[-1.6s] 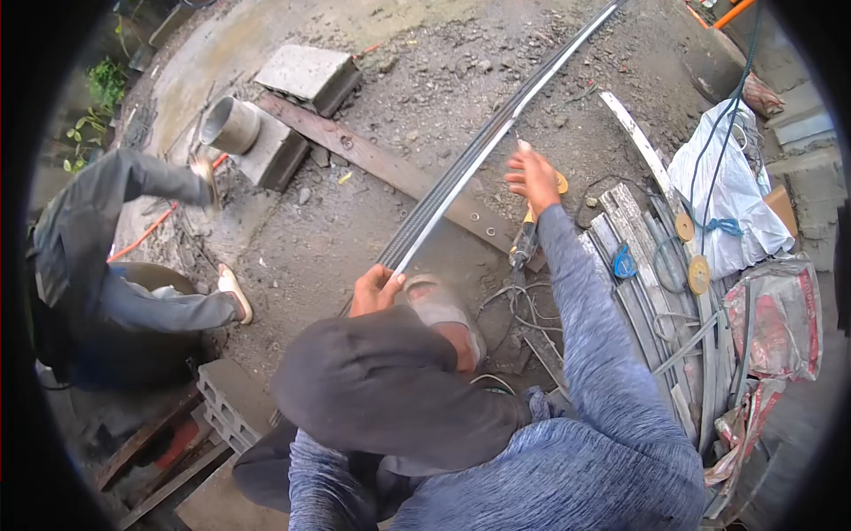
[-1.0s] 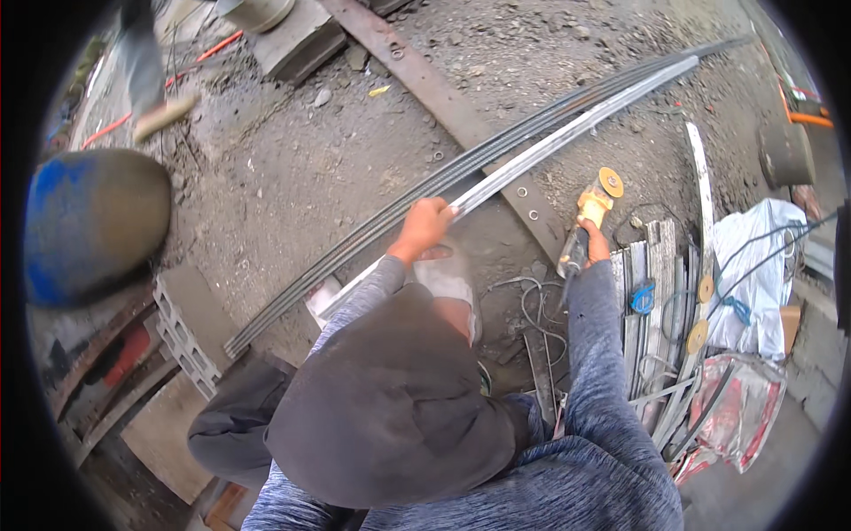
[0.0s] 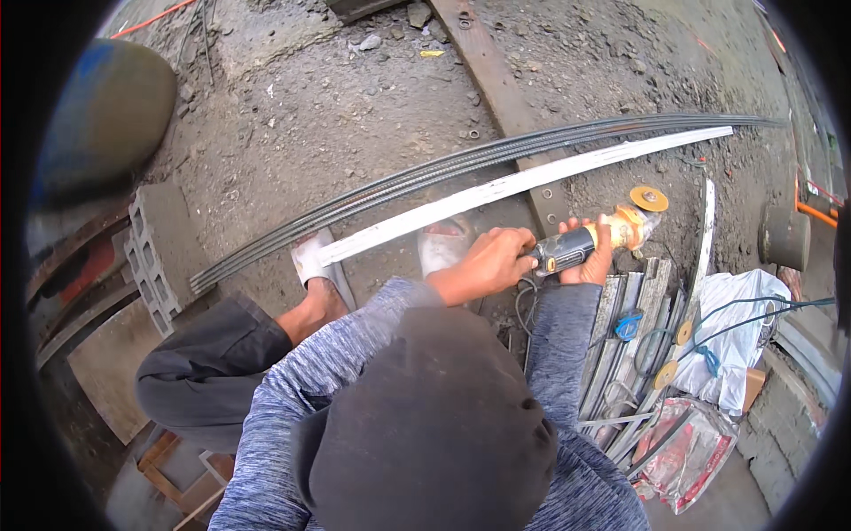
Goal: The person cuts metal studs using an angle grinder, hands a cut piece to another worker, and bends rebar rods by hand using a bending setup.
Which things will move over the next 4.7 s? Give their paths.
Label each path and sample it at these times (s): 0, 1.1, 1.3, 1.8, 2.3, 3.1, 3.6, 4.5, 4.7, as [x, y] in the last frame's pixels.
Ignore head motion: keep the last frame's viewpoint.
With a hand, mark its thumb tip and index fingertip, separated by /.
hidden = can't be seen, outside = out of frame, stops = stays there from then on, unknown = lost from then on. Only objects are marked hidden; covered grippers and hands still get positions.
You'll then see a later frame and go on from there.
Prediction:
yellow angle grinder: [596, 238] [595, 241] [574, 236] [562, 225] [560, 218] stops
long white metal stud: [539, 175] [539, 173] [536, 176] [566, 173] stops
left hand: [534, 263]/[528, 246] [478, 216]/[461, 194] [457, 215]/[440, 199] [464, 233]/[441, 209] [466, 231]/[452, 203] [465, 232]/[452, 208] [467, 231]/[450, 212] stops
right hand: [600, 218]/[590, 221] [580, 245]/[581, 244] [554, 255]/[564, 242] [548, 249]/[560, 232] [548, 242]/[565, 225] [550, 236]/[565, 216] [552, 236]/[565, 218] stops

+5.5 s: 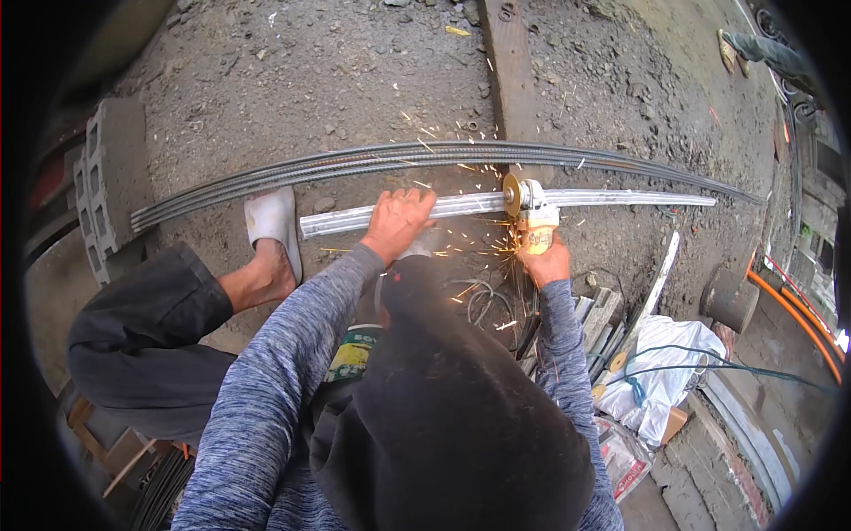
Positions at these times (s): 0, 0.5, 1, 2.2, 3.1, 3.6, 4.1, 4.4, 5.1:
yellow angle grinder: [536, 234] [537, 235] [536, 238] [542, 258] [538, 249] stops
right hand: [518, 250]/[537, 237] [521, 252]/[535, 241] [520, 256]/[536, 243] [520, 271]/[535, 259] [517, 262]/[534, 248] stops

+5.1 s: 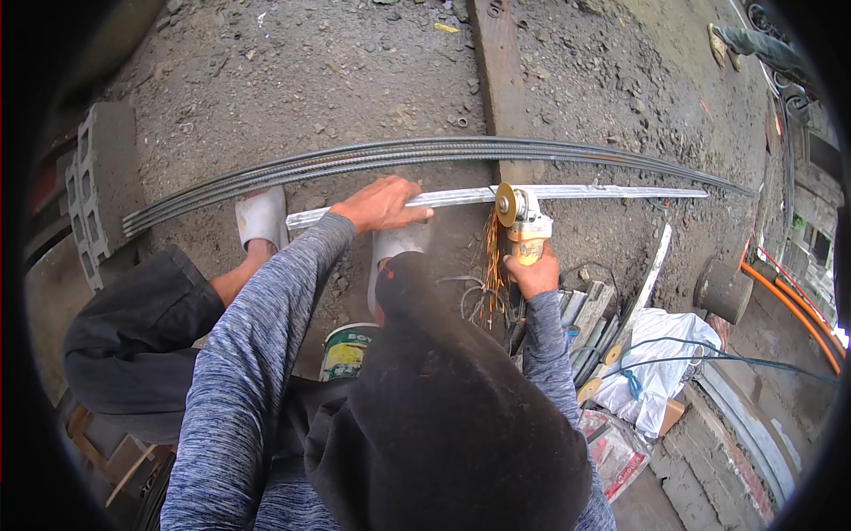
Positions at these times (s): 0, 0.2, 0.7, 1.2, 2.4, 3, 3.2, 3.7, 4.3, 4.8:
yellow angle grinder: [528, 244] [527, 243] [526, 243] [526, 245] [531, 257] [538, 310] [538, 323] [523, 335] [514, 336] [579, 339]
long white metal stud: [548, 191] [548, 191] [550, 191] [548, 192] [618, 198] stops
short metal stud piece: hidden hidden hidden hidden [411, 186] [403, 63] [469, 36] [394, 120] [602, 97] [629, 98]
left hand: [429, 215]/[412, 205] [429, 215]/[412, 203] [428, 215]/[412, 202] [428, 216]/[412, 204] [421, 201]/[409, 202] [439, 114]/[424, 57] [507, 108]/[496, 33] [393, 150]/[378, 142] [660, 68]/[635, 34] [593, 414]/[603, 357]
right hand: [509, 257]/[527, 243] [507, 256]/[526, 242] [506, 255]/[526, 241] [506, 256]/[526, 241] [508, 267]/[527, 253] [519, 308]/[527, 304] [520, 323]/[527, 317] [510, 332]/[521, 326] [502, 333]/[510, 325] [575, 334]/[567, 327]

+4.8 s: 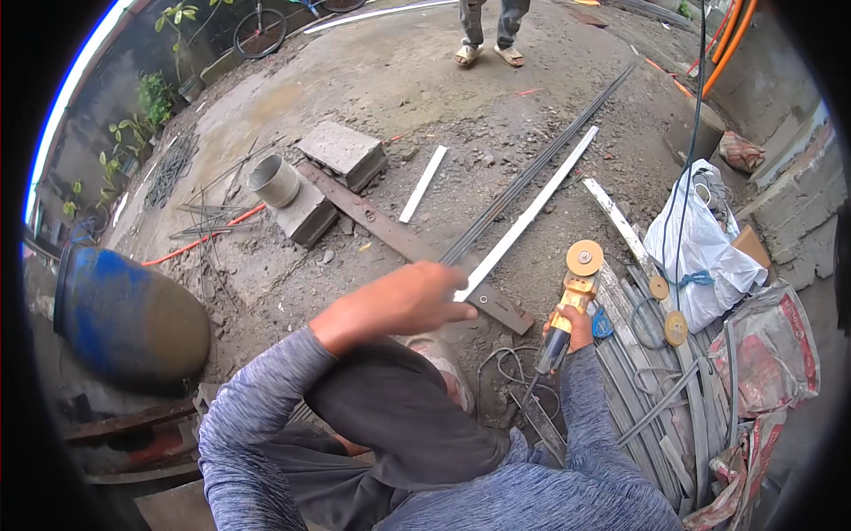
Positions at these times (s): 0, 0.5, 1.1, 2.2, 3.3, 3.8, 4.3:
yellow angle grinder: [572, 305] [571, 308] [583, 328] [565, 326] [553, 329] [556, 327] [546, 313]
left hand: [469, 312]/[455, 289] [521, 353]/[518, 344] [528, 381]/[531, 372] [280, 388]/[279, 362] [224, 392]/[230, 393] [209, 406]/[213, 408] [206, 405]/[212, 409]
right hand: [561, 306]/[558, 309] [573, 280]/[556, 285] [585, 307]/[571, 310] [561, 318]/[554, 320] [553, 326]/[547, 327] [546, 322]/[546, 323] [538, 304]/[545, 305]

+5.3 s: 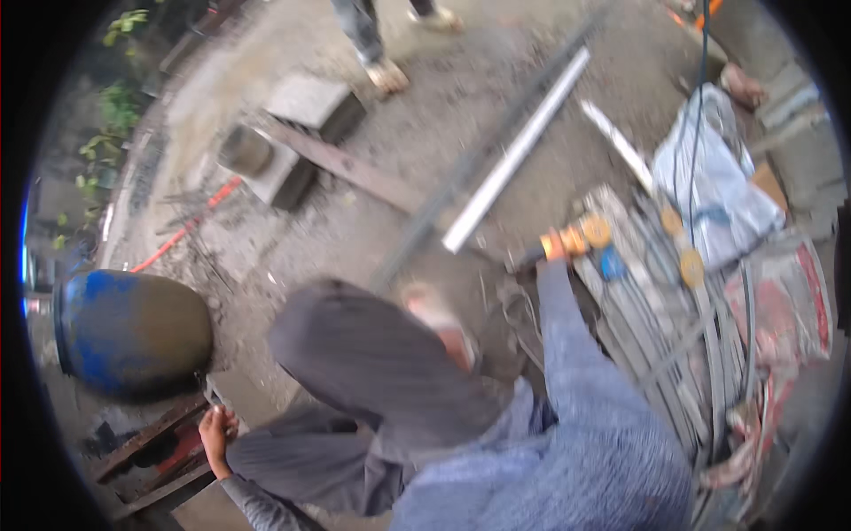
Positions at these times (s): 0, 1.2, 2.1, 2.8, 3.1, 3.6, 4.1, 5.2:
long white metal stud: [519, 149] [519, 149] [519, 149] [519, 149] [519, 149] [519, 149] [506, 165] [720, 208]
short metal stud piece: outside outside outside outside [287, 30] [268, 205] [323, 254] [330, 250]
left hand: [216, 409]/[223, 411] [224, 407]/[231, 409] [224, 403]/[231, 404] [223, 400]/[230, 401] [210, 368]/[197, 354] [315, 189]/[328, 141] [330, 275]/[320, 256] [331, 266]/[314, 247]
right hand: [549, 231]/[552, 234] [549, 240]/[548, 244] [478, 66]/[468, 70] outside/[359, 2] outside/[366, 29] [381, 165]/[359, 223] [491, 200]/[506, 209] [632, 311]/[639, 310]

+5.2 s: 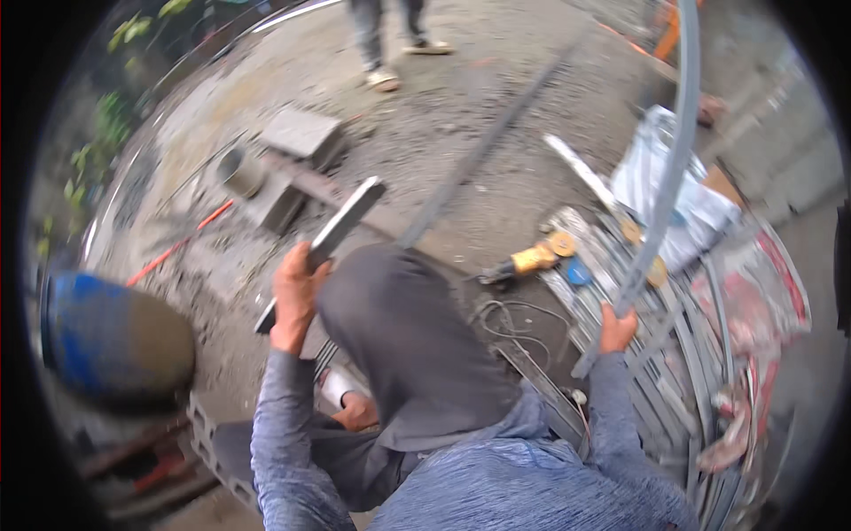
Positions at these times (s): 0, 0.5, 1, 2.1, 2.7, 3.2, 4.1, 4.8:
yellow angle grinder: [528, 260] [528, 260] [528, 260] [520, 239] [471, 232] [480, 241] [501, 258] [488, 259]
long white metal stud: [669, 192] [719, 362] hidden hidden hidden hidden hidden hidden
short metal stud piece: [320, 250] [327, 244] [332, 240] [389, 261] [393, 260] [393, 260] [398, 264] [391, 270]
left hand: [319, 268]/[304, 251] [307, 263]/[308, 254] [332, 301]/[323, 292] [426, 260]/[419, 248] [451, 283]/[442, 271] [455, 289]/[448, 279] [416, 267]/[409, 257] [411, 269]/[402, 263]
right hand: [599, 297]/[606, 296] [683, 340]/[676, 348] [572, 313]/[567, 315] [518, 236]/[516, 236] [469, 223]/[474, 228] [478, 235]/[481, 239] [490, 273]/[499, 265] [479, 275]/[490, 268]

